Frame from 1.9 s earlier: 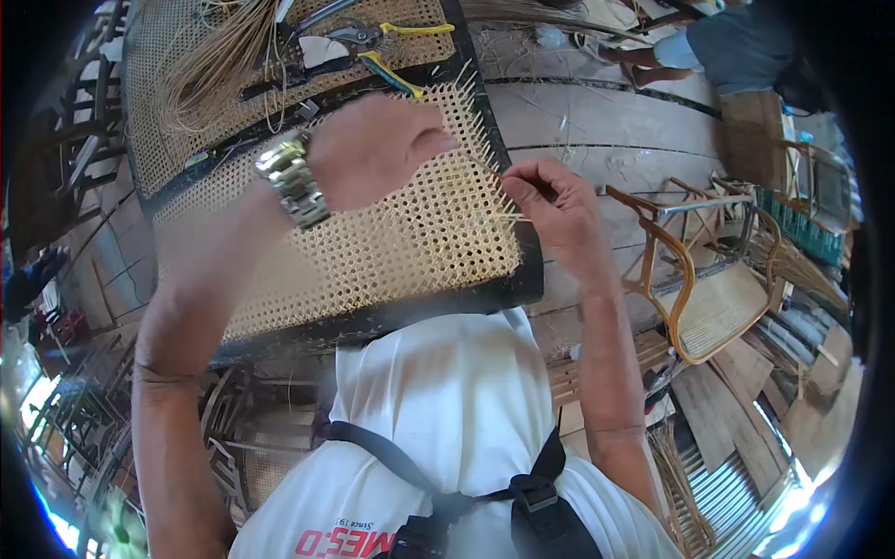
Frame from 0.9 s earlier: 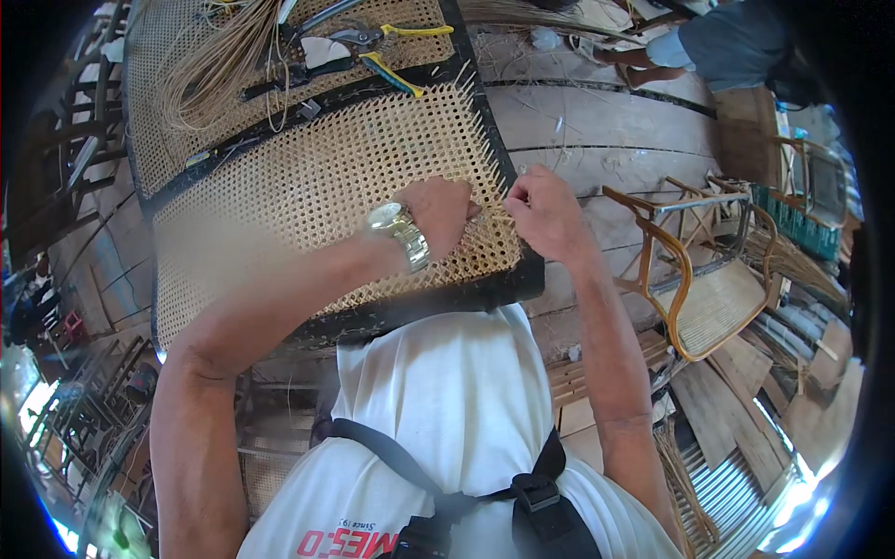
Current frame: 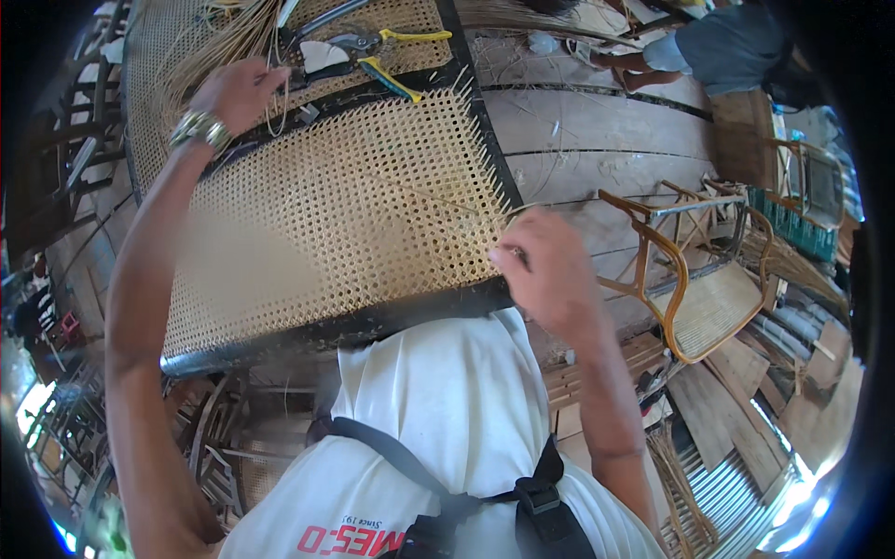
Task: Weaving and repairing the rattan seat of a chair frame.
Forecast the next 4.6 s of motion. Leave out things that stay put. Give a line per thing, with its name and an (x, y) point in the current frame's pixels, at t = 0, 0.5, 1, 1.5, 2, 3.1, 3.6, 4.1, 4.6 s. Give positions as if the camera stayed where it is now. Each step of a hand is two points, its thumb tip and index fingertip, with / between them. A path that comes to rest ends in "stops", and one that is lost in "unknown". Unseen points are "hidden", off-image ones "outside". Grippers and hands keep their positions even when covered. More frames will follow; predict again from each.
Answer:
small metal tweezers: (295, 75) (461, 196) (459, 175) (403, 155) (324, 176) (294, 107) (287, 98) (305, 109) (210, 125)
long thin rattan strand: (515, 212) (508, 219) (523, 235) (527, 241) (445, 195) (348, 136) (340, 127) (383, 89) (488, 188)
left hand: (300, 74)/(268, 87) (462, 210)/(447, 193) (463, 197)/(428, 189) (411, 181)/(376, 179) (359, 155)/(357, 161) (310, 114)/(304, 117) (294, 101)/(283, 106) (318, 119)/(305, 128) (219, 130)/(216, 121)
right hand: (504, 254)/(511, 243) (524, 221)/(541, 200) (546, 244)/(572, 274) (630, 294)/(641, 307) (494, 175)/(493, 166) (374, 158)/(388, 157) (376, 152)/(384, 155) (396, 118)/(393, 122) (691, 227)/(688, 208)

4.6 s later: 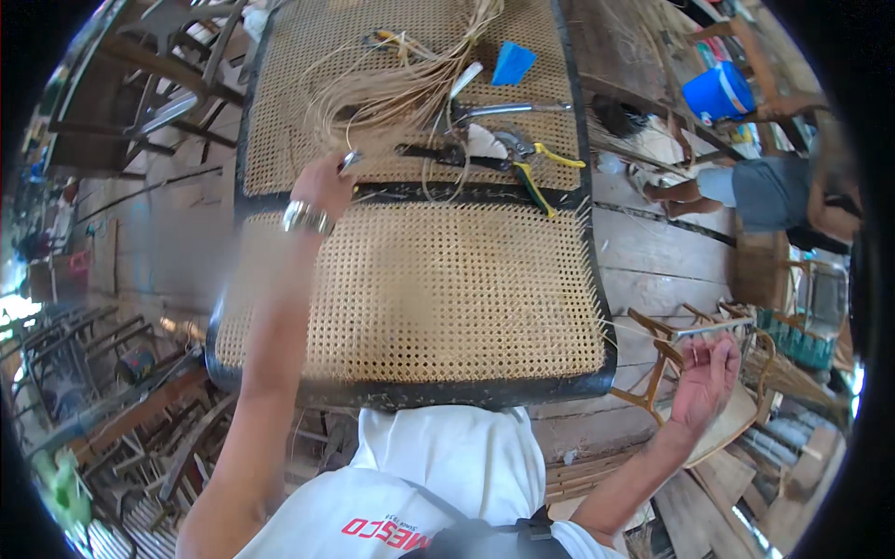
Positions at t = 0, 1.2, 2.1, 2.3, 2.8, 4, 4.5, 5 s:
white wax block: (485, 143) (484, 133) (579, 310) (572, 296) hidden (560, 252) (610, 93) (482, 178)
small metal tweezers: (348, 161) (494, 203) (570, 227) (559, 239) (536, 260) (534, 298) (469, 258) (381, 205)
long thin rattan strand: (594, 305) (499, 191) (582, 262) (573, 258) (566, 238) (518, 207) (497, 204) (514, 243)
left hand: (357, 169)/(353, 159) (524, 212)/(522, 218) (592, 246)/(588, 242) (574, 238)/(567, 223) (561, 268)/(553, 273) (575, 296)/(551, 286) (509, 257)/(507, 269) (456, 200)/(444, 199)
right hand: (724, 346)/(723, 334) (491, 135)/(493, 118) (577, 321)/(569, 309) (570, 303)/(568, 291) (711, 36)/(687, 20) (535, 243)/(528, 243) (620, 98)/(599, 91) (548, 208)/(524, 224)

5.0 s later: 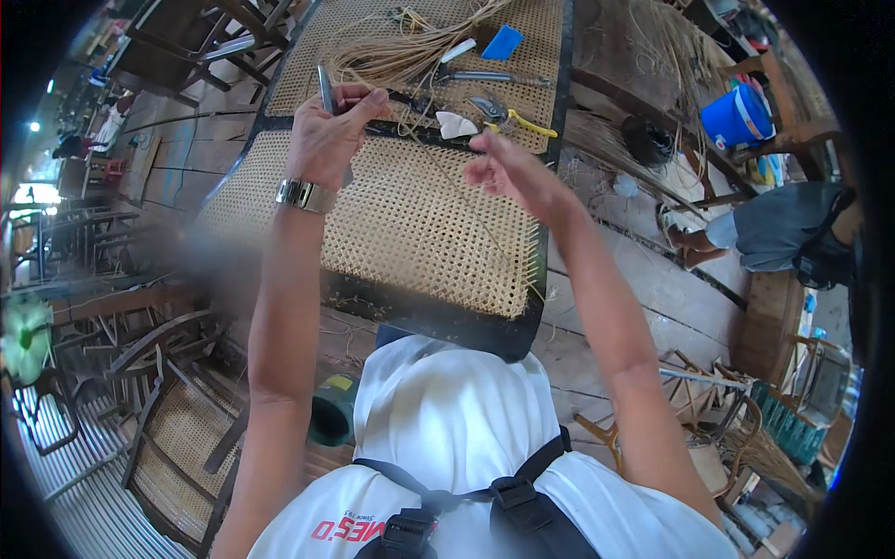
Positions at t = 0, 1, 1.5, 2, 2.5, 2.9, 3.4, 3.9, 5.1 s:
small metal tweezers: (326, 91) (509, 268) (489, 270) (498, 262) hidden hidden hidden hidden (492, 254)
long thin rattan strand: (434, 147) (554, 299) (535, 307) (536, 290) (530, 290) (511, 268) (496, 207) (508, 260) (501, 257)
left hand: (381, 96)/(379, 100) (505, 269)/(508, 256) (489, 278)/(468, 268) (489, 248)/(484, 245) (493, 258)/(483, 259) (501, 259)/(482, 254) (494, 187)/(464, 174) (487, 243)/(477, 240) (500, 245)/(477, 255)
right hand: (486, 137)/(471, 158) (664, 350)/(663, 348) (534, 271)/(541, 277) (549, 272)/(555, 275) (539, 277)/(542, 279) (522, 270)/(527, 273) (503, 220)/(493, 221) (529, 258)/(533, 263) (512, 260)/(523, 264)

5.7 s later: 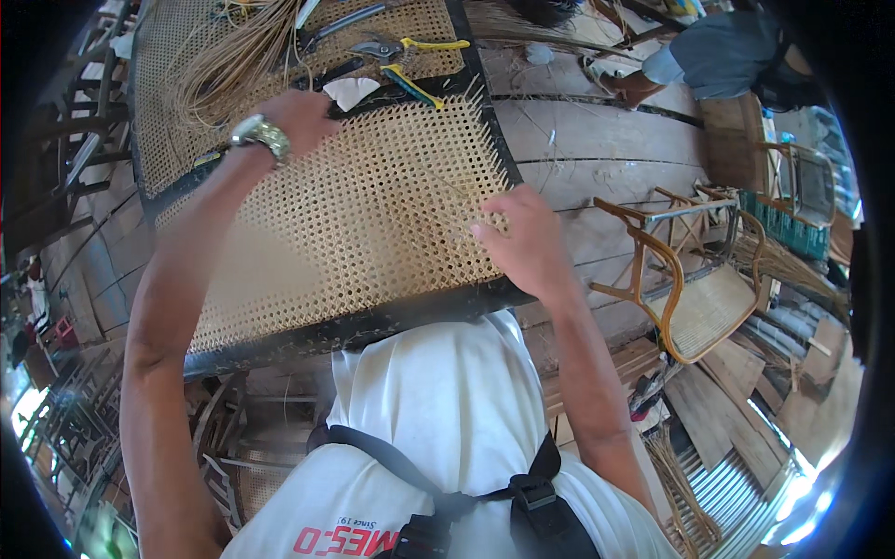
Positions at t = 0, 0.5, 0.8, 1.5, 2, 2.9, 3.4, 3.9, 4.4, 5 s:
small metal tweezers: (445, 190) (431, 177) (442, 173) (461, 169) (443, 170) (455, 172) (417, 140) (433, 144) (532, 203) hidden
long thin rattan strand: (468, 203) (496, 219) (499, 216) (496, 184) (502, 190) (487, 205) (524, 227) hidden hidden hidden
left hand: (350, 135)/(313, 134) (449, 188)/(428, 182) (446, 182)/(433, 174) (458, 182)/(438, 174) (445, 183)/(423, 175) (455, 189)/(440, 175) (429, 171)/(406, 147) (459, 186)/(419, 161) (539, 211)/(510, 205) (500, 206)/(481, 211)
right hand: (484, 218)/(495, 221) (505, 214)/(522, 226) (513, 219)/(520, 214) (498, 177)/(512, 159) (495, 196)/(502, 181) (495, 212)/(500, 207) (541, 229)/(547, 234) (572, 249)/(580, 267) (568, 223)/(574, 222) (632, 311)/(640, 309)

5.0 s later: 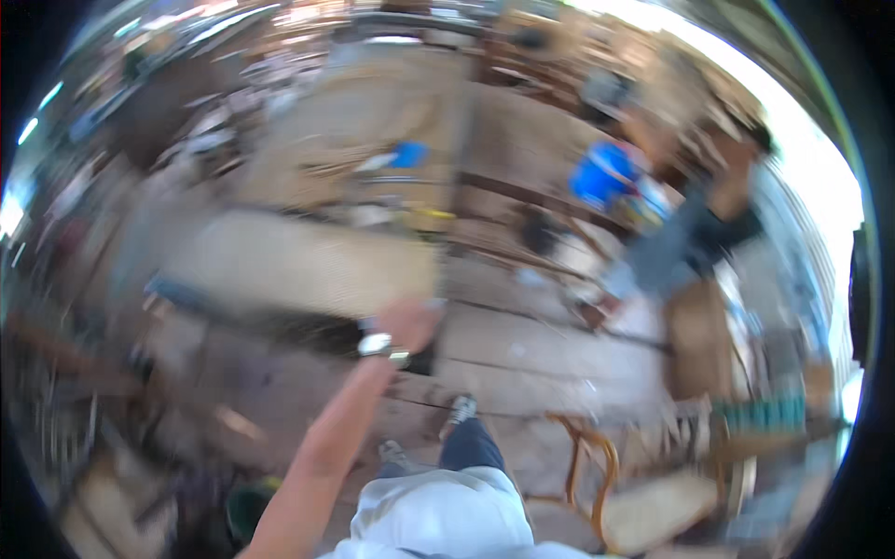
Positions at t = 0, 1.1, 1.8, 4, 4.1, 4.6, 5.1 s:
left hand: (431, 314)/(417, 319) (369, 312)/(358, 321) (365, 316)/(351, 322) (685, 202)/(683, 246) (681, 203)/(678, 246) (677, 209)/(679, 262) (675, 219)/(674, 255)
right hand: (558, 495)/(569, 497) (594, 427)/(596, 430) (566, 395)/(567, 400) (597, 497)/(590, 498) (596, 494)/(592, 497) (611, 385)/(610, 391) (604, 408)/(602, 414)

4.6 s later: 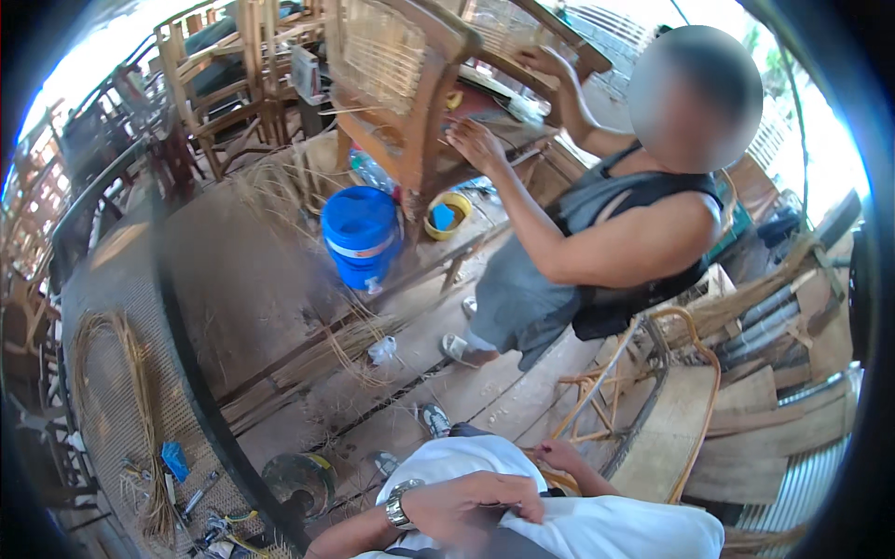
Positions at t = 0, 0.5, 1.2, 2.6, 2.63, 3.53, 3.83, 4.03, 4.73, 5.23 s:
small metal tweezers: hidden hidden hidden hidden hidden (446, 426) (444, 450) (443, 463) (440, 497) hidden
long thin rattan strand: hidden hidden hidden hidden hidden (529, 453) (474, 450) (563, 446) hidden hidden
left hand: (477, 549)/(531, 520) (486, 535)/(518, 510) (449, 504)/(502, 491) (475, 539)/(521, 517) (470, 540)/(516, 518) (478, 453)/(474, 438) (452, 458)/(445, 463) (388, 472)/(379, 475) (452, 498)/(439, 498) outside
right hand: (536, 454)/(540, 454) (546, 458)/(548, 458) (540, 469)/(543, 467) (532, 470)/(536, 469) (533, 471)/(536, 469) (532, 446)/(535, 442) (489, 450)/(487, 447) (587, 432)/(591, 432) (465, 426)/(467, 425) (509, 381)/(512, 376)

